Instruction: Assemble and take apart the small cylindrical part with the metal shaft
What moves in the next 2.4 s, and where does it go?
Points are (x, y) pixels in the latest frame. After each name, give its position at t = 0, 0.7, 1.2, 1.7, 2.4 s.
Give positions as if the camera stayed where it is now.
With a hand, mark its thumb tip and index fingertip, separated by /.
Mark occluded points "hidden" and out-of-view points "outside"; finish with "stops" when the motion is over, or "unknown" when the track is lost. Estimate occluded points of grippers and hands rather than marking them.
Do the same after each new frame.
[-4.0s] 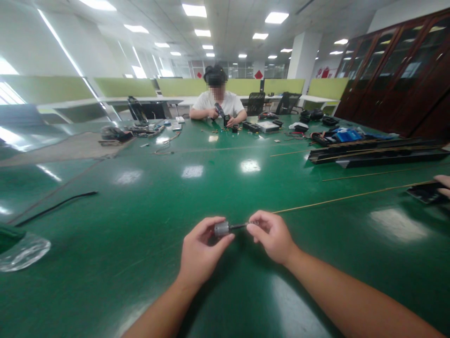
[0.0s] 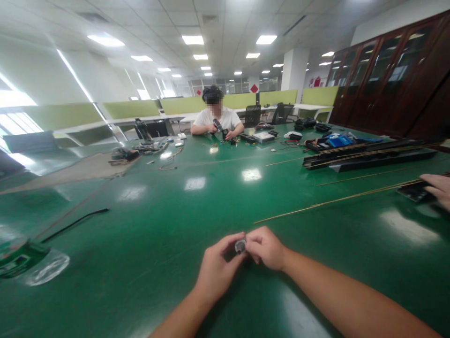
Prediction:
small cylindrical part with metal shaft: (240, 246) (239, 242) (230, 237) (232, 240) (234, 241)
left hand: (245, 250)/(245, 236) (244, 247)/(242, 235) (234, 242)/(235, 226) (237, 245)/(237, 236) (239, 246)/(239, 235)
right hand: (244, 245)/(255, 259) (246, 248)/(250, 249) (246, 245)/(242, 237) (245, 245)/(240, 241) (243, 245)/(242, 243)

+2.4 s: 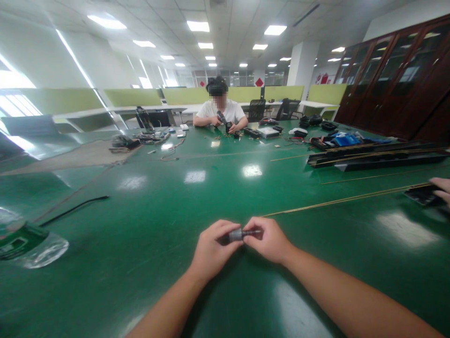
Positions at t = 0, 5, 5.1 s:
small cylindrical part with metal shaft: (236, 235) outside outside

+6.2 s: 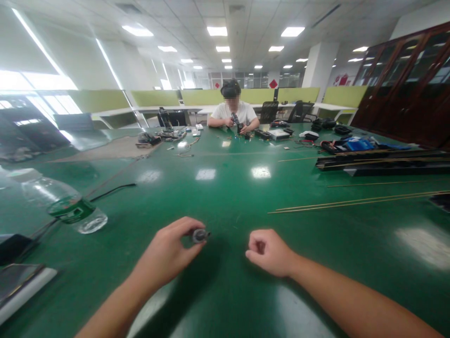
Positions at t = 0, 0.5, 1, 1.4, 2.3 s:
small cylindrical part with metal shaft: (199, 236) (242, 236) (241, 236) (241, 237) (238, 234)
left hand: (202, 243)/(204, 234) (247, 243)/(250, 233) (244, 241)/(243, 233) (246, 242)/(244, 236) (243, 238)/(241, 232)
right hand: (249, 255)/(255, 256) (256, 243)/(250, 230) (255, 243)/(248, 235) (253, 243)/(249, 238) (251, 235)/(250, 235)

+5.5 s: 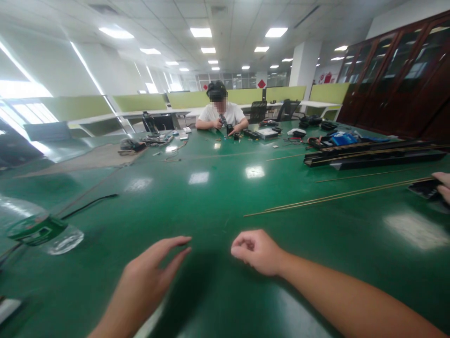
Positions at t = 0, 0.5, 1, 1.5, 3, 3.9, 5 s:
small cylindrical part with metal shaft: hidden hidden hidden (141, 266) (236, 231) (233, 236) (232, 235)
right hand: (232, 253)/(233, 254) (233, 248)/(234, 254) (234, 250)/(234, 256) (234, 253)/(233, 255) (246, 242)/(244, 232) (246, 240)/(240, 235) (241, 238)/(240, 234)

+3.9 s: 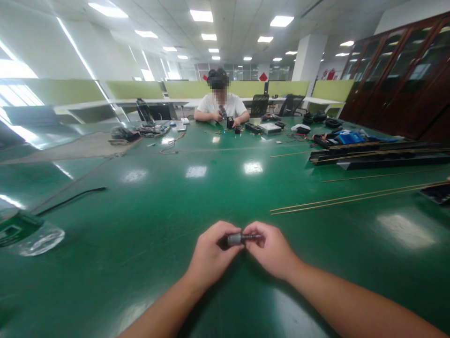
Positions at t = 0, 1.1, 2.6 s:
right hand: (249, 244)/(242, 238) (244, 242)/(243, 237) (246, 234)/(246, 233)

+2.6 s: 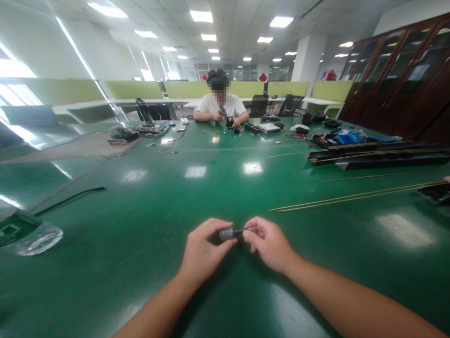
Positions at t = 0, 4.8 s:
small cylindrical part with metal shaft: (227, 234) (135, 262)
left hand: (233, 238)/(233, 228) (165, 267)/(165, 251)
right hand: (244, 234)/(244, 233) (229, 270)/(228, 273)

